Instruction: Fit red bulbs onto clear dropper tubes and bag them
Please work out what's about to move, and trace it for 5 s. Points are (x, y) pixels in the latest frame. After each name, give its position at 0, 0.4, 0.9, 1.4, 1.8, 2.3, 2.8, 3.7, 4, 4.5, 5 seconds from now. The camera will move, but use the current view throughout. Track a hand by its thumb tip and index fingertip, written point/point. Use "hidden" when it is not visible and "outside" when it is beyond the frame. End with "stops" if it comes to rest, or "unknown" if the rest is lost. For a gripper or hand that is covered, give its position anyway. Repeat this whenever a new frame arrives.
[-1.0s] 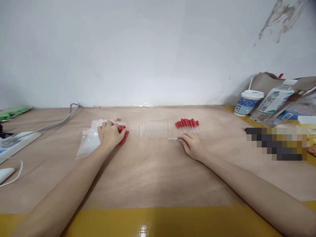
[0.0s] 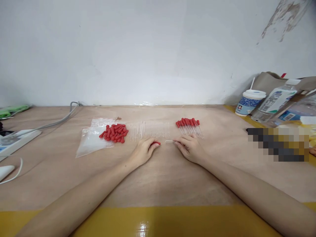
clear dropper tube: (171, 142) (168, 144) (168, 148) (168, 148) (168, 151) (175, 143) hidden hidden hidden hidden hidden
red rubber bulb: (157, 143) (157, 142) (160, 148) (158, 148) (159, 150) (166, 142) (183, 120) hidden hidden hidden hidden
clear dropper tube: hidden hidden hidden hidden hidden hidden hidden hidden (169, 127) (172, 136) (172, 139)
left hand: (159, 144)/(161, 145) (160, 145)/(161, 146) (162, 150)/(164, 150) (162, 150)/(164, 149) (163, 154)/(164, 150) (161, 151)/(164, 142) (161, 150)/(165, 149) (162, 150)/(165, 148) (161, 150)/(165, 148) (120, 134)/(120, 135) (132, 135)/(132, 135)
right hand: (178, 142)/(173, 141) (173, 147)/(169, 145) (173, 148)/(170, 149) (173, 148)/(173, 150) (170, 150)/(169, 154) (178, 142)/(178, 145) (182, 126)/(184, 130) (170, 127)/(173, 129) (171, 128)/(172, 129) (179, 140)/(175, 136) (180, 140)/(176, 140)

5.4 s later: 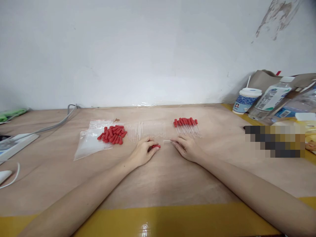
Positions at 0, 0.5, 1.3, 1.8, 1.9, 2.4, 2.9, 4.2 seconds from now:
clear dropper tube: (169, 141) (166, 144) (166, 147) (166, 148) (166, 148) (165, 147) (192, 119) hidden
red rubber bulb: (156, 146) (157, 143) (157, 147) (156, 148) (156, 148) (156, 148) (188, 113) hidden
right hand: (175, 143)/(170, 141) (172, 146)/(167, 145) (176, 145)/(167, 145) (171, 147)/(169, 148) (170, 147)/(168, 149) (168, 147)/(168, 150) (191, 122)/(192, 126) (164, 126)/(167, 129)

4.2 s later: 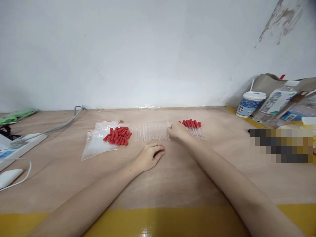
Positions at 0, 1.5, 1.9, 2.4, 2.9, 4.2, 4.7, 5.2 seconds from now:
clear dropper tube: hidden (177, 140) (173, 146) (172, 149) (172, 150) (170, 146) (170, 149) (172, 150)
left hand: (163, 152)/(167, 151) (159, 152)/(160, 151) (165, 149)/(165, 150) (165, 150)/(167, 151) (165, 152)/(167, 152) (164, 147)/(165, 146) (164, 148)/(166, 147) (165, 152)/(167, 149)
right hand: (168, 128)/(170, 131) (184, 143)/(179, 142) (178, 148)/(176, 148) (177, 150)/(173, 150) (177, 150)/(174, 150) (176, 149)/(174, 149) (174, 153)/(175, 156) (177, 149)/(175, 150)

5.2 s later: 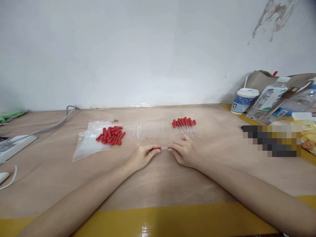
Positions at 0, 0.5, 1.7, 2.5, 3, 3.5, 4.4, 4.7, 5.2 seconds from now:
clear dropper tube: (166, 149) (165, 150) (167, 149) (180, 124) hidden hidden hidden hidden hidden
red rubber bulb: (157, 149) (155, 150) (159, 149) (177, 118) hidden hidden hidden hidden hidden
clear dropper tube: hidden hidden hidden hidden hidden (164, 126) (173, 137) (173, 137) (171, 140)
red rubber bulb: hidden hidden hidden hidden hidden hidden hidden (120, 125) (157, 147)
left hand: (159, 151)/(161, 148) (160, 151)/(160, 150) (160, 151)/(162, 149) (157, 151)/(161, 149) (157, 151)/(161, 149) (157, 152)/(161, 150) (112, 127)/(104, 129) (125, 122)/(123, 122) (160, 152)/(160, 143)
right hand: (171, 148)/(169, 149) (169, 151)/(167, 151) (171, 149)/(168, 149) (179, 124)/(182, 131) (168, 127)/(171, 131) (166, 129)/(167, 130) (179, 139)/(176, 137) (179, 139)/(175, 137) (179, 140)/(175, 139)

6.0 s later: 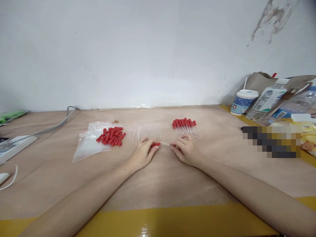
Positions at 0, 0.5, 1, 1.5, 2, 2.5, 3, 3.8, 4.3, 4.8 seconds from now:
clear dropper tube: (166, 144) (166, 149) (166, 147) (166, 150) (165, 152) (176, 147) (181, 125) hidden hidden hidden
red rubber bulb: (156, 144) (157, 149) (157, 149) (157, 151) (157, 153) (167, 143) (178, 120) hidden hidden hidden
pile of red rubber bulbs: (112, 136) (112, 136) (112, 136) (112, 136) (112, 136) (112, 136) (112, 136) (112, 136) (117, 136) (130, 134)
stack of clear zip bags: (90, 142) (90, 142) (90, 142) (90, 142) (90, 142) (90, 142) (90, 142) (90, 142) (90, 140) (105, 139)
row of clear dropper tubes: (144, 132) (144, 132) (144, 132) (144, 132) (144, 132) (144, 132) (144, 132) (144, 132) (143, 132) (151, 131)
left hand: (158, 147)/(159, 145) (159, 149)/(161, 149) (160, 151)/(161, 148) (160, 153)/(161, 151) (160, 155)/(162, 153) (155, 151)/(159, 142) (156, 151)/(160, 148) (139, 133)/(138, 132) (122, 133)/(121, 128) (134, 131)/(136, 129)
right hand: (173, 147)/(171, 147) (171, 149)/(168, 150) (172, 147)/(170, 147) (170, 150)/(169, 152) (166, 151)/(168, 155) (178, 149)/(182, 154) (181, 126)/(183, 132) (161, 134)/(162, 135) (159, 132)/(161, 134) (166, 135)/(167, 136)

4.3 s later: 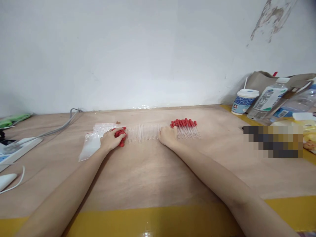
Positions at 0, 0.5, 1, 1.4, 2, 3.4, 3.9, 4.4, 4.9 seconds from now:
pile of red rubber bulbs: (119, 137) (132, 135) (138, 137) (134, 138) stops
stack of clear zip bags: (94, 142) (108, 140) (113, 139) (111, 140) stops
row of clear dropper tubes: (144, 133) (152, 132) (157, 131) stops
left hand: (124, 134)/(123, 129) (136, 132)/(138, 130) (137, 132)/(140, 129) (134, 129)/(134, 128) (139, 132)/(142, 134) (158, 149)/(159, 149) (160, 152)/(161, 154) (160, 150)/(162, 149) (160, 153)/(163, 152)
right hand: (161, 132)/(162, 135) (168, 135)/(169, 136) (172, 134)/(173, 138) (174, 132)/(175, 137) (174, 133)/(176, 136) (168, 150)/(166, 151) (171, 149)/(165, 152) (171, 148)/(169, 149) (167, 151)/(167, 154)

